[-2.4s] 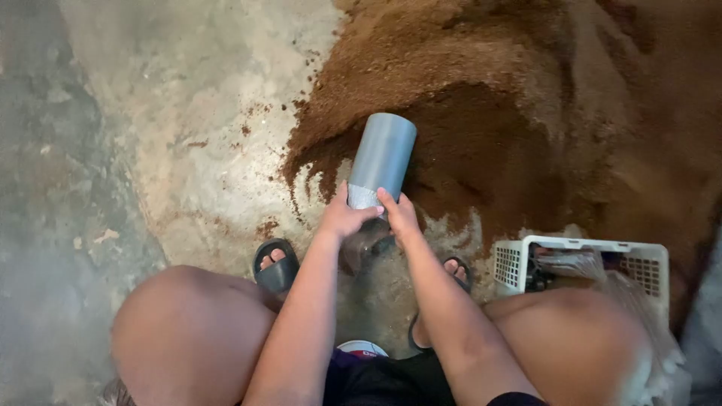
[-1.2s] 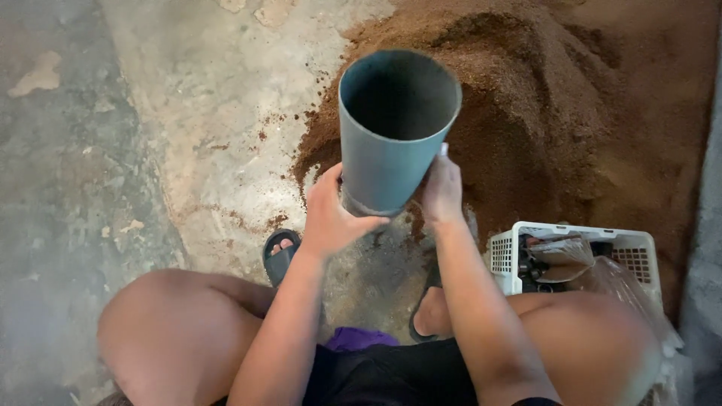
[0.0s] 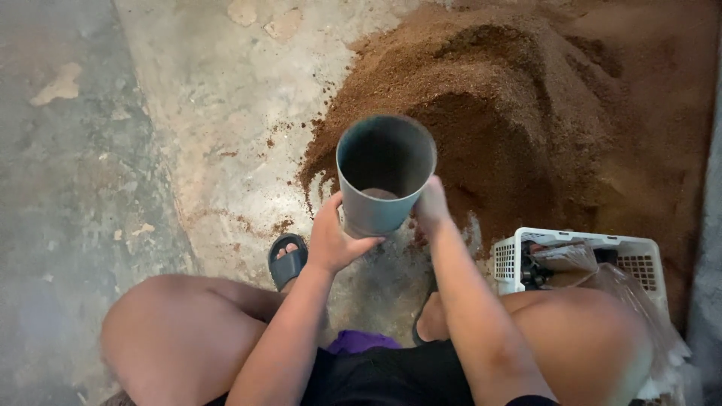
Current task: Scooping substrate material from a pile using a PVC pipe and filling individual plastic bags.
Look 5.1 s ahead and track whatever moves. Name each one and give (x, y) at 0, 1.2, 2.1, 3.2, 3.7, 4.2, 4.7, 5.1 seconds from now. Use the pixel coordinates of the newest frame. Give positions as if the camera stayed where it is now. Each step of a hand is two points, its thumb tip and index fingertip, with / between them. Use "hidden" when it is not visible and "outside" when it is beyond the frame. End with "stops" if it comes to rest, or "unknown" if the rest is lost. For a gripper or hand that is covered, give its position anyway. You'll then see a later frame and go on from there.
gray PVC pipe: (384, 180) (383, 230) (370, 221) (361, 164) (367, 179) (378, 186) (369, 201) (376, 191)
clear plastic bag with substrate: hidden (383, 307) (370, 291) (364, 251) (372, 273) hidden hidden hidden
left hand: (383, 242)/(352, 196) (395, 274)/(364, 272) (381, 239)/(358, 250) (373, 203)/(346, 196) (383, 234)/(349, 205) (379, 243)/(344, 197) (372, 256)/(343, 220) (386, 260)/(337, 215)
right hand: (417, 179)/(406, 195) (386, 241)/(403, 250) (372, 226)/(385, 247) (383, 163)/(377, 184) (414, 167)/(396, 183) (434, 153)/(407, 164) (418, 185)/(392, 193) (448, 166)/(406, 174)

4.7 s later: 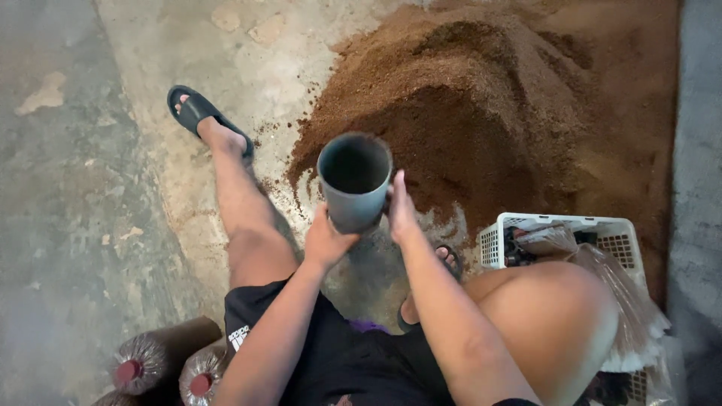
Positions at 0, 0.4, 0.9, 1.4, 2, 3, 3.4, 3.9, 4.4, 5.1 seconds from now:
gray PVC pipe: (355, 186) (359, 172) (354, 181) (367, 222) (372, 223) (360, 190) (357, 182) (362, 165) (372, 170) (374, 184)
clear plastic bag with substrate: hidden hidden (365, 246) (367, 290) (366, 285) (357, 258) (355, 253) (363, 236) (384, 231) hidden
left hand: (361, 236)/(333, 206) (371, 233)/(325, 195) (368, 234)/(332, 210) (372, 242)/(348, 258) (377, 235)/(352, 255) (373, 211)/(353, 227) (370, 202)/(347, 216) (374, 197)/(349, 194) (382, 222)/(354, 187) (377, 236)/(347, 194)
right hand: (397, 167)/(377, 180) (421, 145)/(386, 157) (392, 179)/(376, 194) (365, 232)/(381, 242) (375, 228)/(390, 247) (363, 193)/(370, 205) (366, 185)/(373, 201) (383, 177)/(383, 180) (404, 171)/(396, 165) (410, 168)/(398, 186)

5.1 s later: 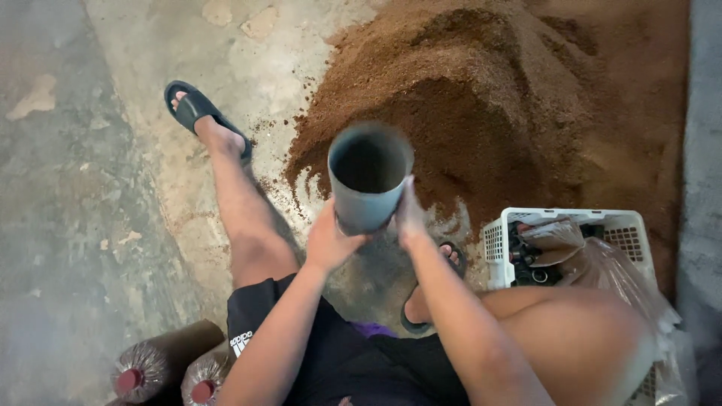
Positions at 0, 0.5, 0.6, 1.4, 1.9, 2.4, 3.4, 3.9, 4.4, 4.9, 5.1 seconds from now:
gray PVC pipe: (369, 183) (370, 179) (374, 183) (373, 187) (360, 192) (372, 209) (380, 233) (382, 212) (368, 195) (356, 179) (358, 171)
clear plastic bag with substrate: hidden hidden hidden hidden hidden hidden (378, 294) (374, 283) (365, 267) (359, 253) (360, 246)
left hand: (373, 238)/(340, 194) (376, 241)/(343, 194) (376, 244)/(342, 197) (376, 247)/(342, 207) (372, 243)/(335, 211) (375, 262)/(347, 222) (385, 252)/(360, 266) (392, 227)/(365, 241) (378, 215)/(357, 224) (369, 198)/(347, 206) (370, 197)/(347, 201)
right hand: (406, 165)/(395, 183) (410, 158)/(393, 191) (405, 160)/(388, 181) (400, 183)/(383, 193) (397, 166)/(376, 191) (398, 200)/(388, 208) (383, 243)/(398, 260) (384, 224)/(394, 239) (371, 204)/(383, 208) (358, 190)/(371, 192) (358, 181)/(372, 182)

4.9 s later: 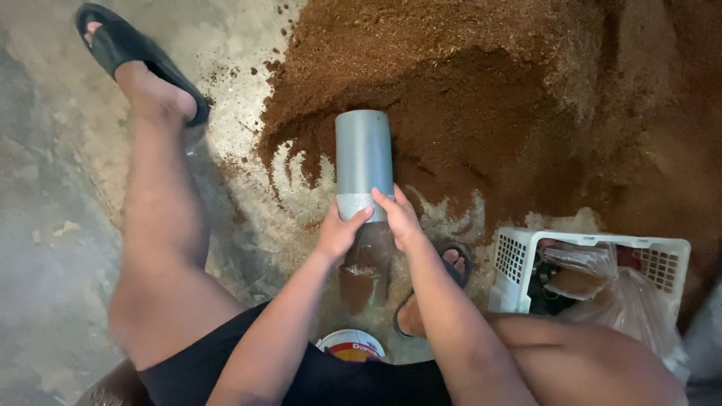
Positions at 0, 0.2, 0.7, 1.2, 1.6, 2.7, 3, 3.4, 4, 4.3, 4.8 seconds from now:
gray PVC pipe: (364, 166) (368, 158) (379, 173) (400, 220) (398, 219) (420, 257) (396, 223) (391, 223) (421, 255) (392, 222) (376, 206)
clear plastic bag with substrate: (365, 268) (367, 262) (376, 276) hidden hidden hidden hidden hidden hidden hidden (384, 304)
left hand: (382, 202)/(351, 196) (385, 202)/(351, 190) (398, 240)/(351, 198) (403, 291)/(352, 221) (405, 309)/(351, 234) (417, 343)/(358, 286) (395, 302)/(357, 249) (403, 313)/(367, 259) (445, 398)/(384, 309) (392, 308)/(369, 252) (382, 272)/(347, 243)
right hand: (367, 187)/(383, 179) (369, 179)/(387, 170) (400, 201)/(408, 179) (476, 231)/(429, 193) (487, 221)/(430, 193) (472, 255)/(444, 234) (444, 215)/(417, 215) (439, 202)/(417, 204) (460, 219)/(434, 232) (435, 227)/(421, 220) (381, 249)/(411, 213)

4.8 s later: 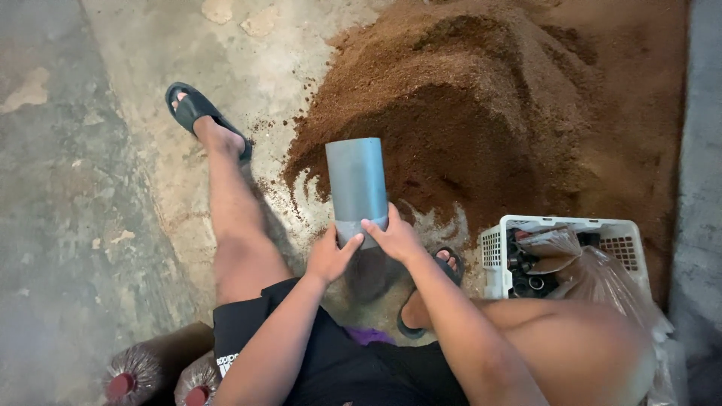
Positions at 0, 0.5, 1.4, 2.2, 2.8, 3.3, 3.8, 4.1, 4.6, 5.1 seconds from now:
gray PVC pipe: (358, 192) (360, 214) (339, 195) (351, 176) (383, 161) (371, 169) (371, 170) (366, 192) (379, 192) (371, 195)
clear plastic bag with substrate: (368, 272) (369, 284) (350, 271) (347, 251) (366, 236) hidden hidden hidden hidden (369, 260)
left hand: (363, 235)/(338, 228) (361, 239)/(343, 253) (354, 221)/(331, 229) (361, 206)/(333, 203) (389, 199)/(358, 180) (379, 220)/(337, 180) (378, 230)/(341, 182) (368, 244)/(342, 207) (379, 252)/(347, 199) (374, 248)/(347, 213)
right hand: (361, 218)/(386, 204) (358, 224)/(380, 238) (336, 205)/(358, 209) (341, 193)/(358, 194) (368, 185)/(395, 170) (410, 171)/(392, 164) (424, 168)/(396, 185) (395, 197)/(384, 199) (407, 178)/(393, 191) (404, 192)/(392, 199)

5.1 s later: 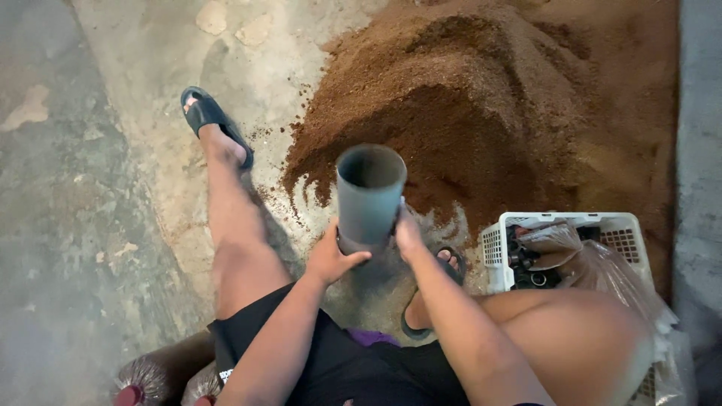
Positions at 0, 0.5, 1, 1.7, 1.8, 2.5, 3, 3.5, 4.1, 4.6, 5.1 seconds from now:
gray PVC pipe: (369, 198) (362, 200) (367, 214) (357, 195) (356, 194) (369, 176) (364, 178) (370, 196) (359, 204) (360, 218) (370, 191)
clear plastic bag with substrate: (368, 264) (371, 282) (372, 293) (359, 272) (359, 271) (362, 256) (373, 249) hidden hidden hidden hidden
left hand: (372, 252)/(345, 217) (363, 240)/(343, 231) (373, 242)/(351, 256) (366, 216)/(345, 229) (371, 213)/(347, 221) (381, 208)/(351, 200) (383, 228)/(345, 195) (376, 251)/(341, 204) (360, 263)/(334, 218) (361, 265)/(332, 217) (383, 248)/(343, 193)
right hand: (401, 195)/(390, 202) (367, 216)/(387, 206) (370, 223)/(387, 235) (360, 204)/(374, 215) (357, 202)/(370, 213) (360, 196)/(379, 189) (396, 179)/(385, 173) (415, 183)/(388, 183) (403, 193)/(379, 201) (390, 216)/(374, 223) (421, 188)/(398, 200)

